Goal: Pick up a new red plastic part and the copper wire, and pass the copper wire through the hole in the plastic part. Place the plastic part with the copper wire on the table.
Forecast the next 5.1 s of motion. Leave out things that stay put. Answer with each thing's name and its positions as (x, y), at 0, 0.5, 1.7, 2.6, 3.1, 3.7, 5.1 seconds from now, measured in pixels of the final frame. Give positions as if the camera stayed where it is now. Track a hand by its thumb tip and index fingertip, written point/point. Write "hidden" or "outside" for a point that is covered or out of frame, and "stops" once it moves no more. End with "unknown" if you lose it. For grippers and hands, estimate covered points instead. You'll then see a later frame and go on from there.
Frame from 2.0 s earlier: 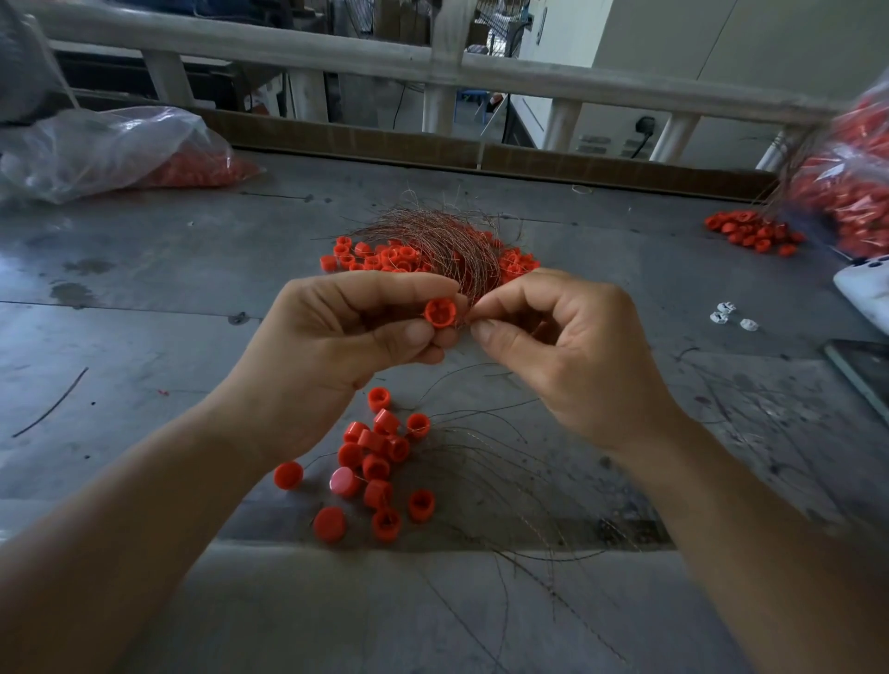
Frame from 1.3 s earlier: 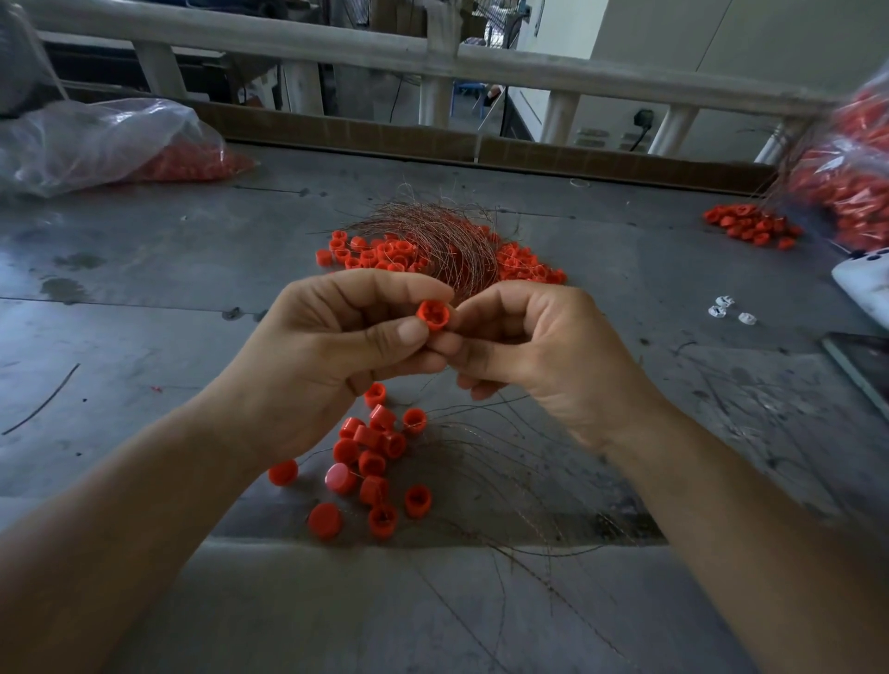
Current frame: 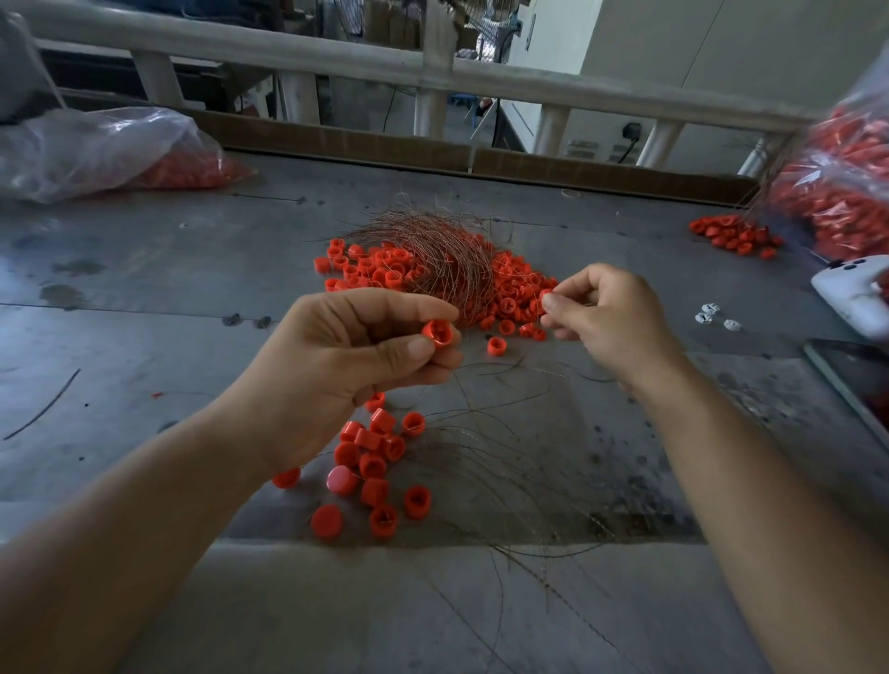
red plastic cap: (438, 333) (440, 340) (424, 335) (427, 340) (429, 338) (438, 360) (440, 343)
thin copper wire: (464, 392) (461, 395) (443, 397) (448, 405) (451, 400) (458, 403) (473, 400)
small red plastic insert: (546, 297) (501, 318) (435, 333) (433, 339) (436, 338) hidden hidden
left hand: (421, 356)/(462, 324) (429, 365)/(469, 323) (420, 353)/(442, 318) (424, 362)/(445, 331) (424, 362)/(455, 327) (461, 377)/(458, 297) (428, 349)/(443, 285)
right hand: (540, 294)/(549, 299) (470, 331)/(493, 305) (424, 343)/(423, 313) (422, 351)/(422, 327) (425, 351)/(426, 324) (415, 360)/(421, 364) (442, 333)/(409, 322)

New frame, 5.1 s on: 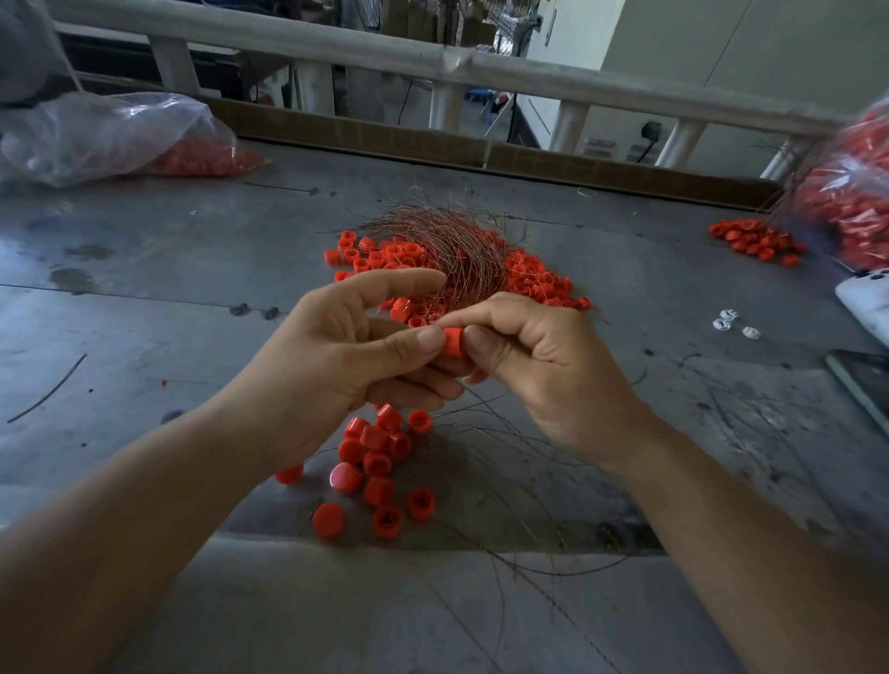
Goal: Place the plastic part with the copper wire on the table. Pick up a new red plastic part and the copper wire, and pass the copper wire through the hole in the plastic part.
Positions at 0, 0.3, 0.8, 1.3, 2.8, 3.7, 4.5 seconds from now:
red plastic cap: (451, 342) (451, 343) (422, 303) hidden hidden hidden hidden
thin copper wire: (483, 402) (479, 402) (449, 339) (445, 374) hidden hidden hidden
red plastic cap: hidden hidden hidden hidden hidden (454, 356) (433, 327)
left hand: (439, 348)/(456, 281) (438, 347)/(454, 284) (420, 318)/(443, 298) (401, 361)/(415, 339) (387, 310)/(397, 297) (467, 372)/(478, 354) (431, 356)/(460, 311)
right hand: (453, 331)/(420, 318) (450, 331)/(420, 333) (438, 346)/(431, 349) (454, 400)/(450, 397) (512, 302)/(513, 314) (492, 323)/(470, 291) (569, 230)/(586, 221)

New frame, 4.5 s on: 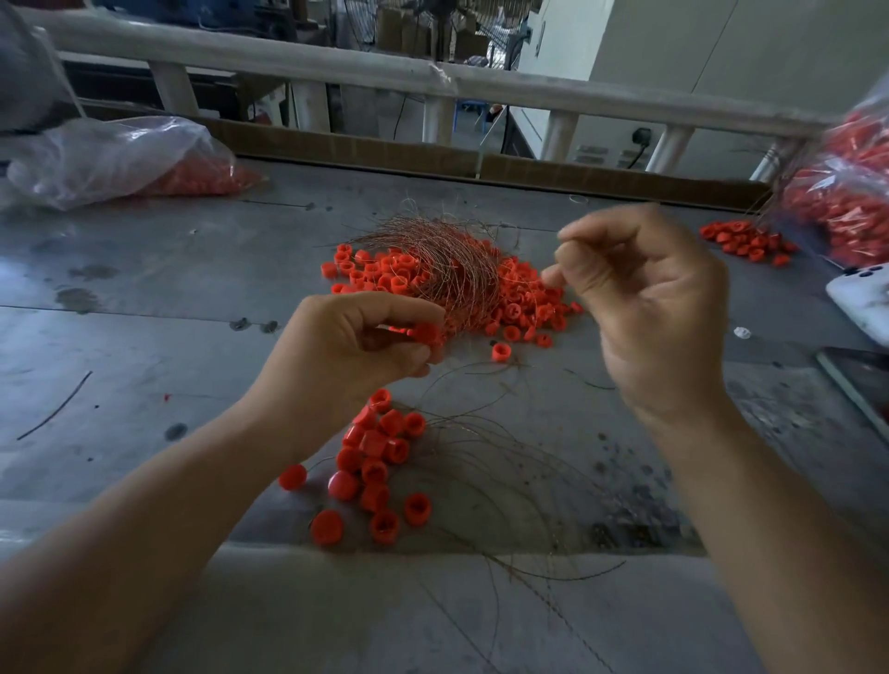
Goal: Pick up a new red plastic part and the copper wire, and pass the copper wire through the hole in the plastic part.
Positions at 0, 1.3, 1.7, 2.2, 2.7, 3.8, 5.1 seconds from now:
thin copper wire: (554, 254) (452, 335) (450, 331) (443, 340) (456, 339) (461, 348) (470, 401)
left hand: (425, 363)/(450, 319) (446, 386)/(442, 337) (437, 365)/(447, 322) (437, 374)/(438, 327) (421, 347)/(449, 305) (423, 355)/(456, 325) (419, 361)/(456, 336)
right hand: (550, 239)/(564, 230) (455, 325)/(460, 331) (452, 323)/(452, 329) (443, 338)/(437, 343) (449, 334)/(449, 340) (439, 355)/(478, 326) (531, 308)/(542, 309)

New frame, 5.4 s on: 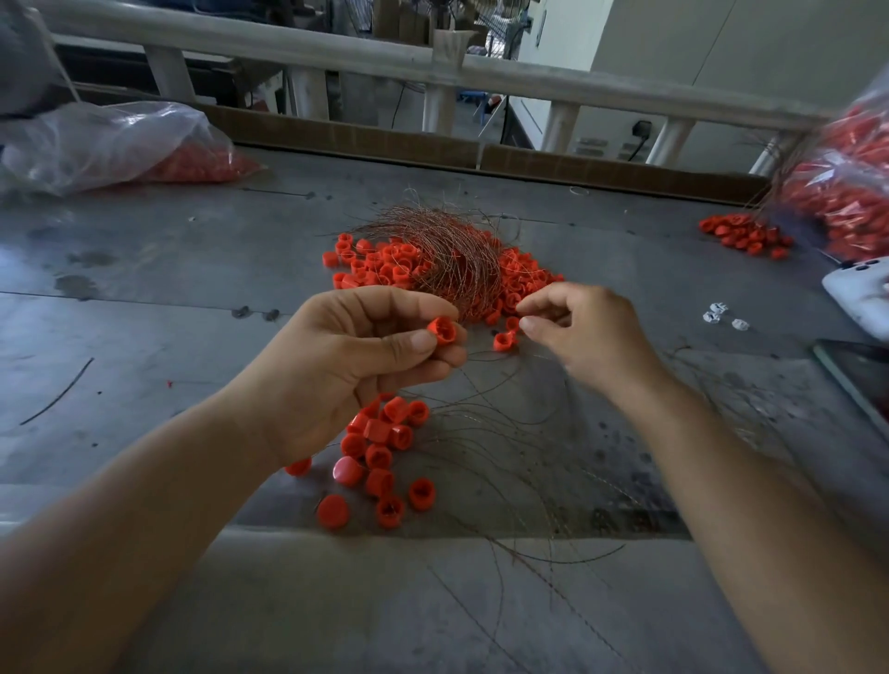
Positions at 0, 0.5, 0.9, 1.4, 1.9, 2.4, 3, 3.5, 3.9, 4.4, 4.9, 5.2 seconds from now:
red plastic cap: (442, 331) (442, 333) (437, 334) (435, 334) (429, 328) (430, 334) (435, 344) (441, 351) (449, 349) (449, 359) (442, 340) (446, 338)
thin copper wire: (475, 389) (474, 394) (466, 391) (461, 391) (454, 384) (452, 392) (458, 400) (460, 405) (469, 394) (468, 408) (472, 362) (475, 333)
small red plastic insert: hidden (522, 308) (484, 315) (474, 319) (448, 319) (437, 334) (440, 344) hidden hidden hidden hidden hidden
left hand: (426, 351)/(463, 327) (428, 354)/(462, 331) (425, 356)/(458, 330) (424, 354)/(458, 328) (421, 349)/(442, 320) (426, 351)/(447, 321) (430, 365)/(454, 343) (431, 369)/(468, 337) (466, 379)/(467, 282) (465, 387)/(475, 269) (434, 337)/(443, 271) (439, 352)/(452, 278)
right hand: (516, 317)/(509, 310) (526, 299)/(503, 293) (480, 324)/(467, 302) (468, 319)/(454, 309) (433, 334)/(432, 302) (429, 346)/(423, 306) (429, 357)/(432, 328) (428, 360)/(413, 302) (422, 348)/(426, 353) (437, 362)/(431, 364) (435, 351)/(421, 293) (432, 346)/(416, 304)

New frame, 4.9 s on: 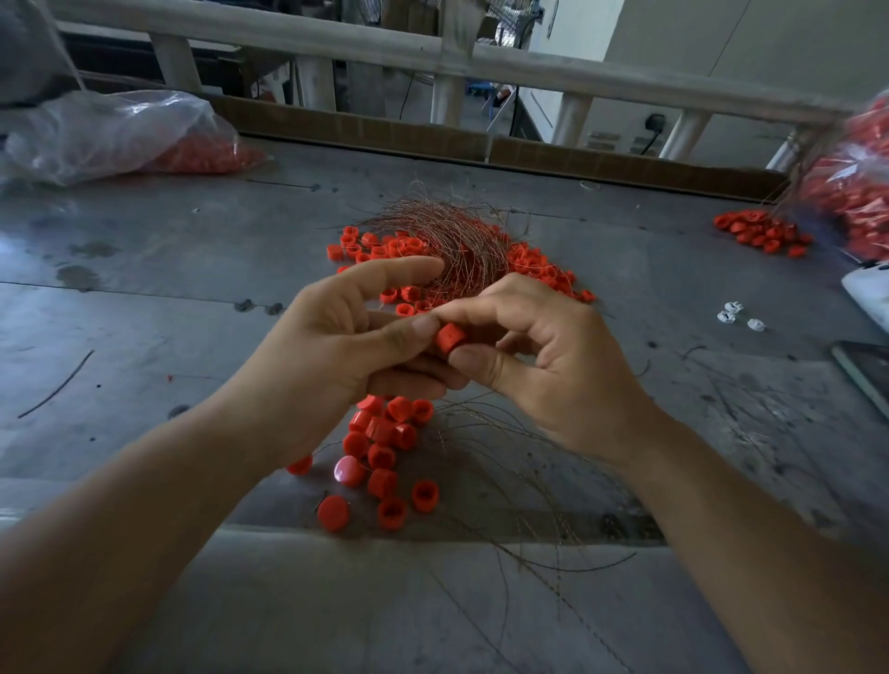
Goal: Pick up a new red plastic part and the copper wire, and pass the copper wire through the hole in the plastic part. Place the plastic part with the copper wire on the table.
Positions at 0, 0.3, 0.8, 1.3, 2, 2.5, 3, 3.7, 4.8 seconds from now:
red plastic cap: (449, 338) (452, 336) hidden hidden hidden (375, 403) stops
thin copper wire: (480, 361) (483, 332) hidden hidden (445, 403) hidden hidden hidden hidden
red plastic cap: hidden hidden hidden hidden hidden hidden (389, 330) (403, 320) (424, 313)
left hand: (441, 335)/(451, 266) (446, 351)/(460, 274) (475, 372)/(489, 284) (454, 348)/(461, 288) (429, 393)/(432, 364) (383, 319)/(395, 282) (400, 330)/(397, 319) (411, 323)/(418, 310) (436, 342)/(439, 296)
right hand: (441, 349)/(427, 289) (438, 344)/(423, 300) (445, 357)/(439, 370) (420, 363)/(413, 311) (445, 390)/(454, 401) (442, 385)/(459, 394) (467, 355)/(480, 369) (525, 291)/(536, 242) (651, 191)/(699, 130)

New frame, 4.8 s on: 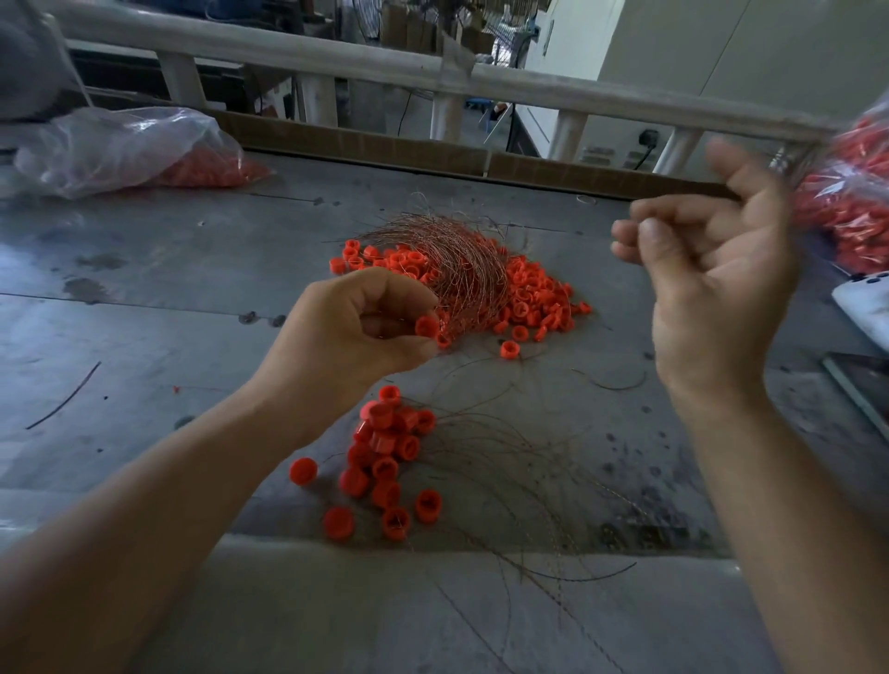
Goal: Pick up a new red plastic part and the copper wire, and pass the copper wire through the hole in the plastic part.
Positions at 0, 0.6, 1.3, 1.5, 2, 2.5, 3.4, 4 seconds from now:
red plastic cap: (428, 327) (449, 328) (443, 335) (441, 335) (458, 325) (453, 325) (458, 343) (459, 347)
thin copper wire: hidden (465, 330) (463, 345) (461, 346) (475, 341) (475, 339) (529, 407) (531, 413)
left hand: (439, 355)/(443, 310) (452, 355)/(464, 313) (456, 372)/(461, 326) (452, 374)/(458, 327) (451, 347)/(470, 294) (433, 347)/(470, 307) (443, 365)/(476, 342) (441, 367)/(479, 338)
right hand: (646, 211)/(690, 155) (471, 326)/(455, 314) (454, 342)/(477, 318) (451, 345)/(478, 323) (466, 338)/(494, 315) (467, 336)/(494, 314) (536, 292)/(552, 286) (519, 322)/(512, 309)

